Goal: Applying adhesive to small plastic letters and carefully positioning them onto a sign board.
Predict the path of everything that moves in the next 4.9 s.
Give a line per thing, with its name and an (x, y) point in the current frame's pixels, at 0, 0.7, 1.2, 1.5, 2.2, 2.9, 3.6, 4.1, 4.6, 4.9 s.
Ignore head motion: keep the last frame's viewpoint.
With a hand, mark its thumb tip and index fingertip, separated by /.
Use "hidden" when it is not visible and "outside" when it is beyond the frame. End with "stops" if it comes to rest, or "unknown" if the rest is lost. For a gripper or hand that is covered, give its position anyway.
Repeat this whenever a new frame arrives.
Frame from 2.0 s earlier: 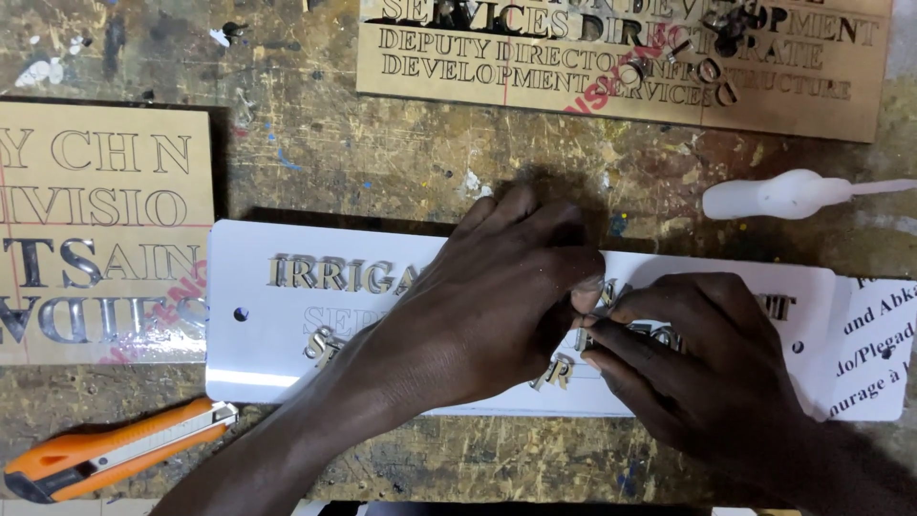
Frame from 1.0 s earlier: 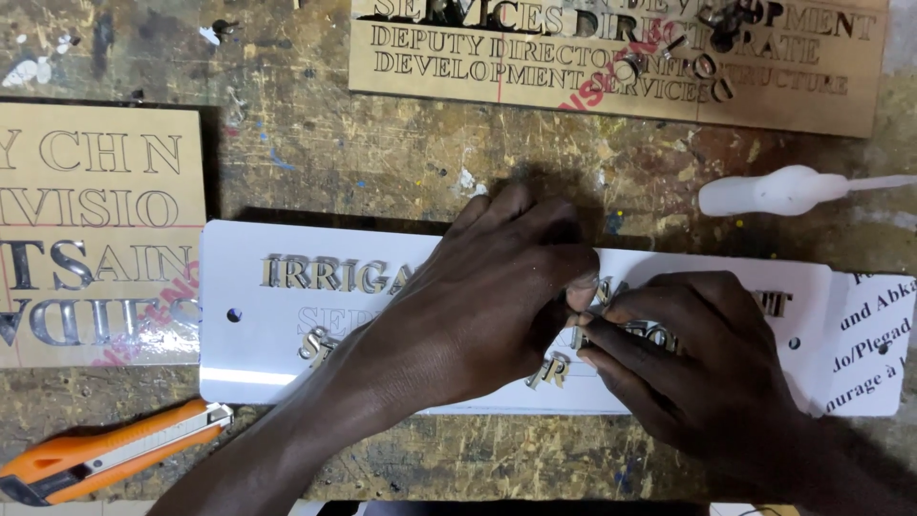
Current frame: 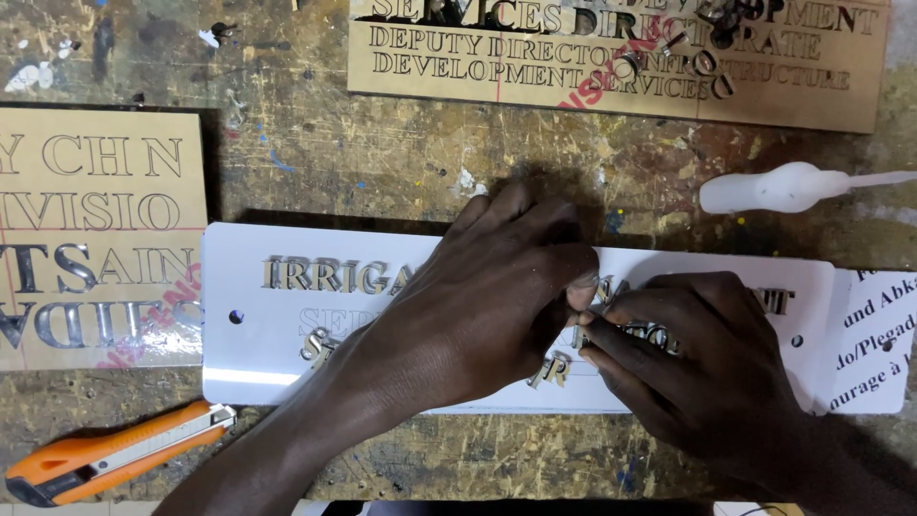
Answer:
left hand: (565, 307)/(572, 312) (563, 321)/(579, 309) (570, 328)/(574, 307) (569, 331)/(574, 309) (583, 338)/(581, 303) (580, 341)/(585, 295) (574, 352)/(582, 296) (581, 345)/(570, 317) (586, 335)/(577, 317) (568, 330)/(579, 304)
right hand: (590, 351)/(594, 332) (596, 352)/(592, 314) (597, 350)/(603, 335) (608, 352)/(607, 334) (618, 354)/(614, 345) (625, 361)/(614, 342) (630, 376)/(615, 343) (624, 367)/(613, 357) (632, 356)/(612, 333) (633, 352)/(607, 332)

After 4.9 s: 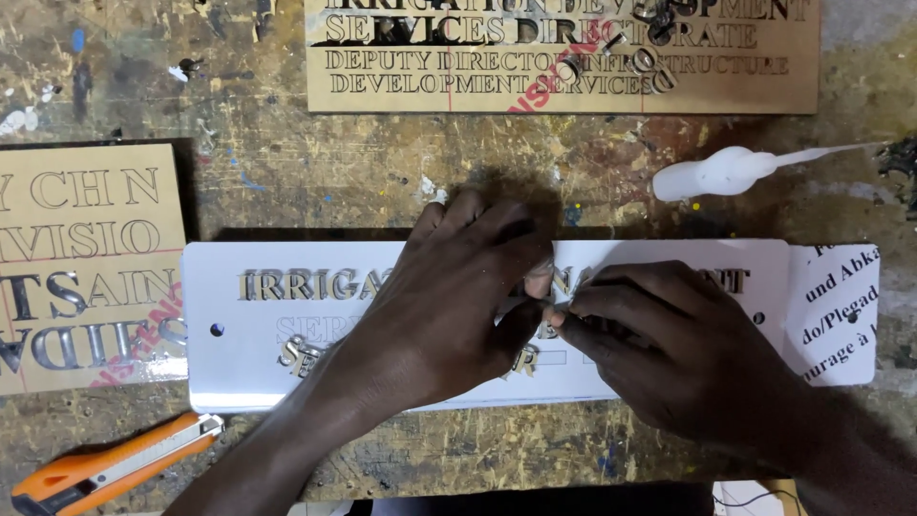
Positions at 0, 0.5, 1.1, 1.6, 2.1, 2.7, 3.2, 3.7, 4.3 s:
left hand: (528, 320)/(535, 294) (527, 315)/(530, 299) (541, 314)/(536, 296) (535, 323)/(536, 300) (535, 319)/(530, 303) (536, 319)/(537, 287) (535, 323)/(539, 298) (535, 323)/(534, 299) (520, 297)/(564, 237)
right hand: (588, 336)/(562, 319) (592, 347)/(570, 329) (599, 337)/(568, 312) (580, 330)/(562, 314) (584, 331)/(563, 314) (566, 348)/(569, 345) (565, 344)/(565, 342) (560, 346)/(565, 345) (537, 392)/(547, 343)

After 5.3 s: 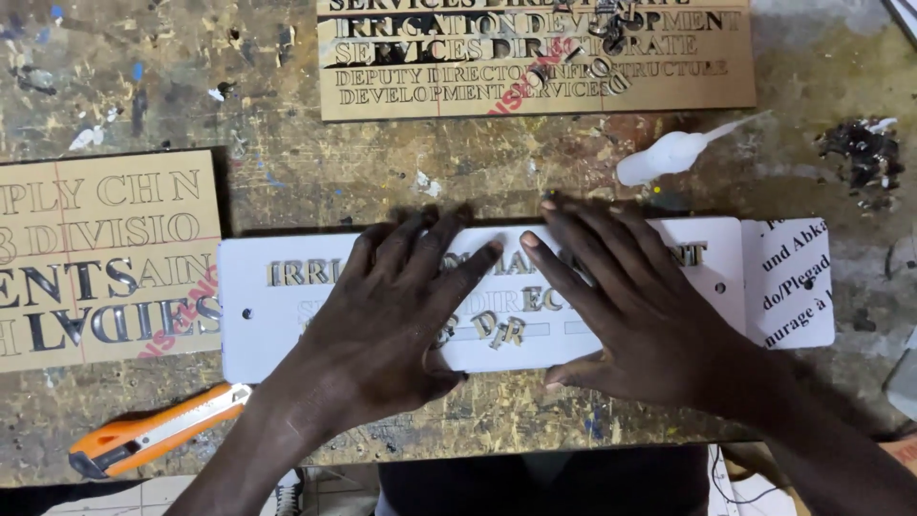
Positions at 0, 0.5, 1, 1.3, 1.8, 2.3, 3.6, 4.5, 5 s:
white sign board: (484, 300) (486, 314) (556, 299) (599, 282) (581, 272) stops
white glue bottle with long nozzle: (665, 158) (665, 158) (665, 158) (665, 158) (665, 158) (663, 151) (688, 154) (745, 140) (769, 154)
small metallic plastic letter D: (486, 324) (486, 324) (486, 324) (486, 324) (486, 324) hidden (575, 318) (579, 316) (581, 294)
left hand: (451, 380)/(498, 244) (437, 386)/(502, 264) (519, 381)/(574, 246) (562, 367)/(621, 231) (561, 272)/(577, 217) (581, 350)/(602, 299) (583, 341)/(574, 300) (580, 332)/(589, 299) (577, 308)/(591, 273)
right hand: (552, 394)/(532, 247) (567, 394)/(518, 261) (605, 391)/(592, 241) (644, 373)/(637, 217) (742, 203)/(801, 120) (651, 172)/(642, 132) (669, 176)/(680, 118) (731, 160)/(742, 122) (761, 180)/(745, 155)

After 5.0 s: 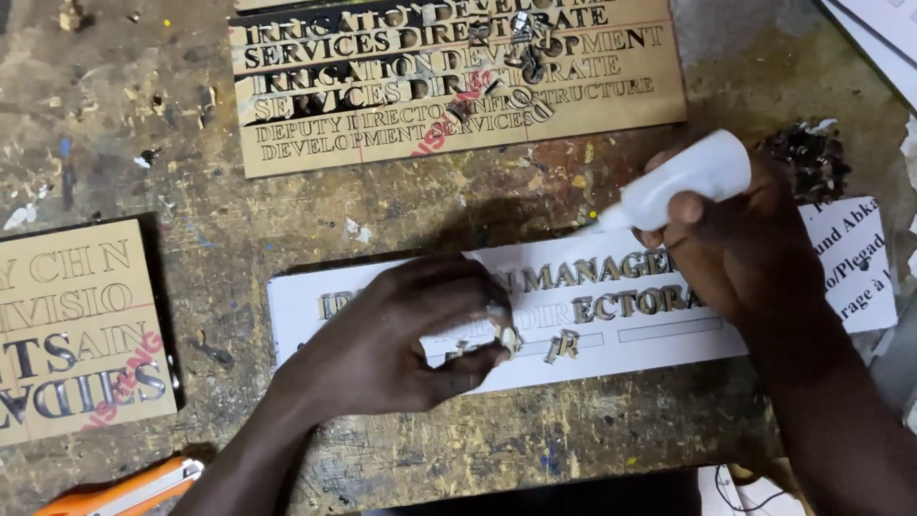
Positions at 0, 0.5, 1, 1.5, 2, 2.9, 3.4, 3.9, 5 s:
white glue bottle with long nozzle: (685, 183) (637, 231) (627, 235) (625, 236) (623, 236) (627, 225) (651, 217) (631, 227) (637, 217)
small metallic plastic letter D: (510, 340) (499, 318) (496, 309) (495, 299) stops
left hand: (501, 358)/(509, 323) (501, 331)/(507, 311) (496, 328)/(490, 313) (494, 317)/(501, 290) (497, 318)/(504, 292) (499, 320)/(500, 296) stops
right hand: (676, 212)/(663, 185) (625, 238)/(636, 231) (616, 243)/(632, 249) (610, 246)/(632, 250) (609, 247)/(632, 256) (609, 234)/(630, 245) (636, 224)/(651, 237) (614, 238)/(637, 245) (620, 226)/(638, 235)

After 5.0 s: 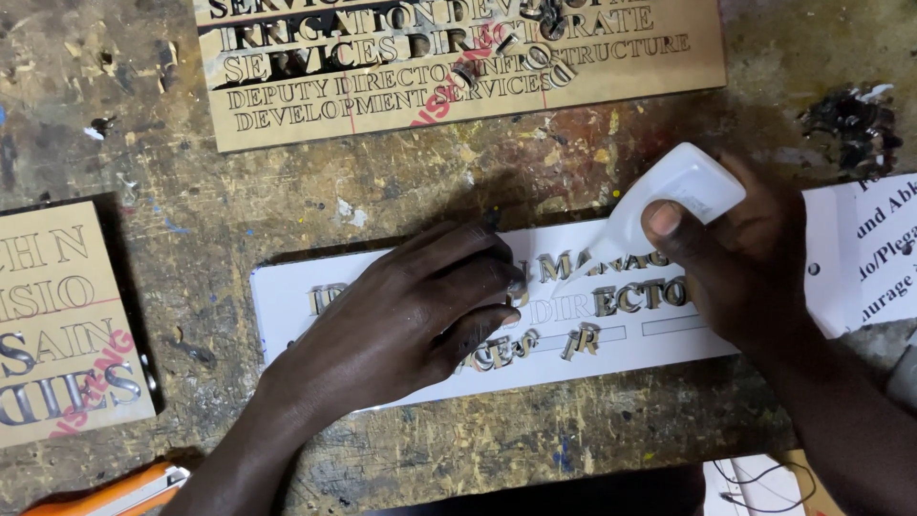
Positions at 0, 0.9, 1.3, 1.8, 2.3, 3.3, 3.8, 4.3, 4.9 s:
white glue bottle with long nozzle: (676, 199) (747, 160) (739, 145) (649, 143) stops
small metallic plastic letter D: (517, 297) (516, 299) (518, 307) (522, 304) (526, 302) (545, 318) stops
left hand: (515, 318)/(516, 293) (518, 319)/(523, 287) (525, 329)/(517, 297) (524, 330)/(529, 298) (524, 324)/(528, 290) (486, 309)/(513, 285) (509, 304)/(516, 281) stops
right hand: (655, 209)/(670, 218) (752, 163)/(721, 169) (692, 191)/(716, 105) (647, 169)/(671, 127) (741, 191)/(715, 228) (550, 330)/(552, 306) (545, 328)/(544, 305) stops

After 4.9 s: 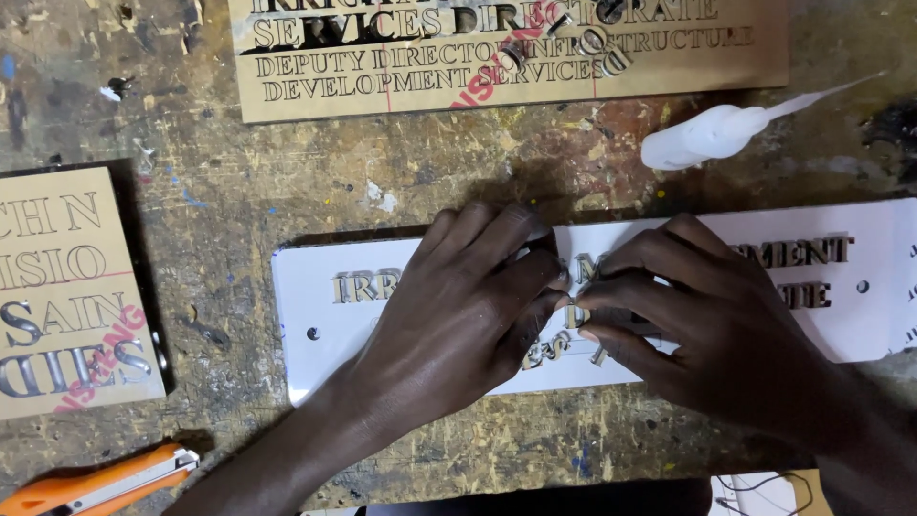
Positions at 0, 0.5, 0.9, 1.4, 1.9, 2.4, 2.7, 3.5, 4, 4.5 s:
left hand: (547, 302)/(550, 277) (542, 305)/(549, 276) (561, 305)/(550, 281) (569, 316)/(550, 274) (565, 315)/(555, 267) (555, 312)/(559, 281) (552, 308)/(557, 282) (554, 308)/(553, 281) (553, 304)/(551, 283) (566, 313)/(552, 281)

